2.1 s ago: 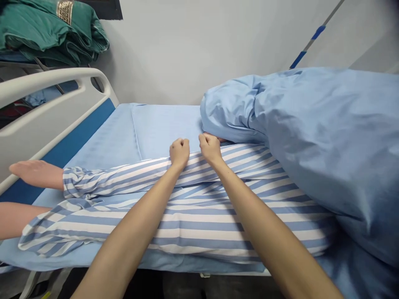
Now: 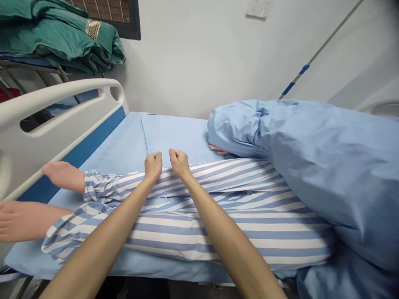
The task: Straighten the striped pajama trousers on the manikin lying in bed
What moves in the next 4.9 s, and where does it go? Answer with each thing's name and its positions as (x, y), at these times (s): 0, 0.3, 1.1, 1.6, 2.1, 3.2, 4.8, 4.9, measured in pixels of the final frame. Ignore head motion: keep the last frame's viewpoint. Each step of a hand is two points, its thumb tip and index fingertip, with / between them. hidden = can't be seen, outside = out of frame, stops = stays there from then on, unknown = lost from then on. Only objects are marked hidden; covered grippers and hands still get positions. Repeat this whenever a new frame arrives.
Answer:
blue and white striped pajama trousers: (193, 212) (198, 212) (213, 212) (217, 212) (206, 211) (211, 228) (197, 236) (199, 232)
left hand: (162, 152)/(163, 162) (174, 154)/(174, 163) (220, 149)/(219, 158) (216, 160)/(214, 170) (119, 204)/(115, 216) (115, 214)/(118, 220) (65, 209)/(75, 202) (76, 210)/(84, 214)
right hand: (170, 151)/(172, 162) (185, 148)/(188, 160) (222, 148)/(221, 158) (235, 149)/(228, 154) (229, 157)/(225, 159) (155, 217)/(155, 222) (149, 221)/(152, 225) (150, 221)/(152, 225)

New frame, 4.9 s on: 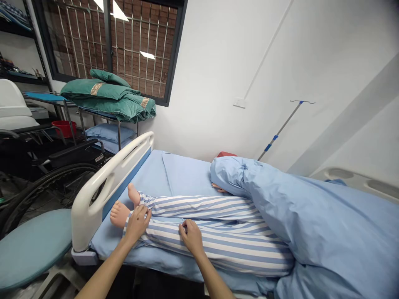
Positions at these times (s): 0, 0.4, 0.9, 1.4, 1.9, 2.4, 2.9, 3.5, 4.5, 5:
left hand: (150, 210)/(149, 215) (155, 214)/(154, 218) (152, 218)/(154, 216) (153, 207)/(154, 211) (154, 212)/(155, 210) (156, 212)/(156, 213) (165, 204)/(164, 210) (167, 207)/(165, 213) (178, 206)/(178, 213) (180, 211)/(179, 218)
right hand: (183, 225)/(184, 229) (185, 224)/(185, 229) (155, 210)/(154, 220) (158, 209)/(155, 218) (160, 207)/(155, 216) (162, 209)/(157, 216) (171, 206)/(161, 212) (170, 207)/(161, 212) (182, 208)/(176, 217) (186, 209)/(180, 218)

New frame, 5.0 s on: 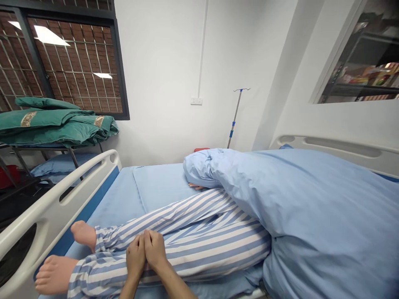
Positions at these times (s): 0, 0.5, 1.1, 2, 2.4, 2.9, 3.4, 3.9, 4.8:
left hand: (144, 235)/(146, 244) (151, 233)/(151, 244) (157, 230)/(161, 238) (168, 224)/(170, 238) (171, 229)/(175, 238) (175, 230)/(176, 242) (186, 229)/(189, 235) (187, 229)/(189, 238) (201, 227)/(205, 237)
right hand: (148, 230)/(144, 244) (155, 231)/(149, 245) (160, 228)/(157, 240) (175, 227)/(172, 241) (175, 226)/(171, 239) (186, 230)/(184, 243) (191, 227)/(187, 239) (197, 227)/(196, 241) (205, 225)/(203, 238)

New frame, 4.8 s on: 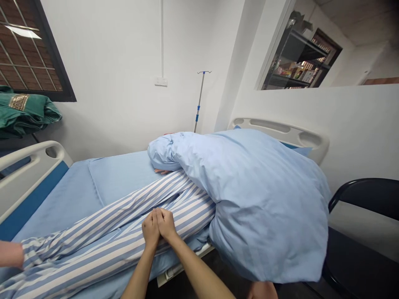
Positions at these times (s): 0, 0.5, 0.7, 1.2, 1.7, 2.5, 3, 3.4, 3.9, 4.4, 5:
blue and white striped pajama trousers: (125, 234) (126, 235) (127, 234) (127, 233) (140, 229) (136, 230) (126, 233) (126, 233) (132, 230) stops
left hand: (155, 210)/(160, 218) (158, 211)/(160, 222) (165, 201)/(165, 212) (171, 202)/(174, 212) (165, 208)/(161, 220) (54, 259)/(52, 273) (54, 258)/(58, 267) (52, 249)/(49, 263) (64, 246)/(72, 252) (68, 246)/(72, 255) (72, 235)/(75, 246)
right hand: (158, 208)/(156, 220) (168, 206)/(167, 214) (170, 202)/(169, 213) (174, 198)/(174, 209) (183, 198)/(184, 206) (171, 196)/(174, 205) (46, 257)/(48, 272) (54, 248)/(53, 265) (62, 244)/(57, 259) (73, 245)/(72, 259) (79, 237)/(76, 254)

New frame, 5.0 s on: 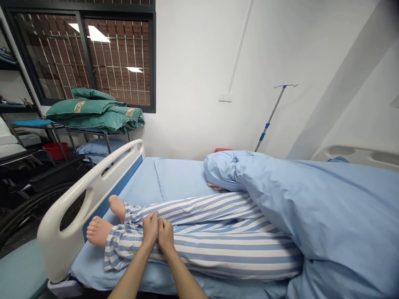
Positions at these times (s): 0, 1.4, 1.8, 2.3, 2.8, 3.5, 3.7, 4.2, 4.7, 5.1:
blue and white striped pajama trousers: (201, 234) (196, 233) (198, 234) (196, 235) (195, 233) (193, 233) (194, 233) (191, 232) (193, 234) (197, 234)
left hand: (156, 213)/(157, 223) (177, 217)/(179, 225) (178, 219)/(180, 229) (181, 220)/(181, 229) (196, 221)/(197, 231) (197, 223)/(198, 234) (211, 220)/(210, 230) (215, 221)/(217, 232) (219, 223)/(221, 235) (232, 223)/(234, 235)
right hand: (161, 217)/(156, 229) (181, 216)/(178, 226) (184, 215)/(183, 227) (191, 222)/(189, 233) (200, 219)/(198, 228) (214, 223)/(216, 237) (217, 222)/(216, 233) (220, 221)/(219, 231) (231, 223)/(230, 235) (238, 221)/(237, 233)

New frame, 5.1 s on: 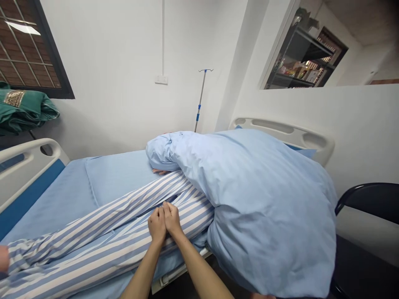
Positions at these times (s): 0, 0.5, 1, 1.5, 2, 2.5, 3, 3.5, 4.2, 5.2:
blue and white striped pajama trousers: (122, 237) (121, 236) (126, 234) (126, 232) (124, 233) (134, 229) (128, 231) (118, 235) (119, 234) (128, 234)
left hand: (162, 206)/(164, 215) (163, 207)/(165, 216) (170, 196)/(172, 206) (175, 198)/(179, 207) (169, 201)/(169, 212) (48, 244)/(42, 263) (37, 260)/(44, 267) (31, 263)/(43, 260) (30, 252)/(40, 260) (50, 253)/(57, 258)
right hand: (165, 202)/(165, 213) (170, 200)/(171, 211) (176, 197)/(176, 208) (177, 196)/(178, 206) (181, 198)/(183, 208) (180, 200)/(184, 209) (167, 202)/(172, 210) (11, 265)/(10, 283) (30, 255)/(21, 274) (48, 252)/(45, 266)

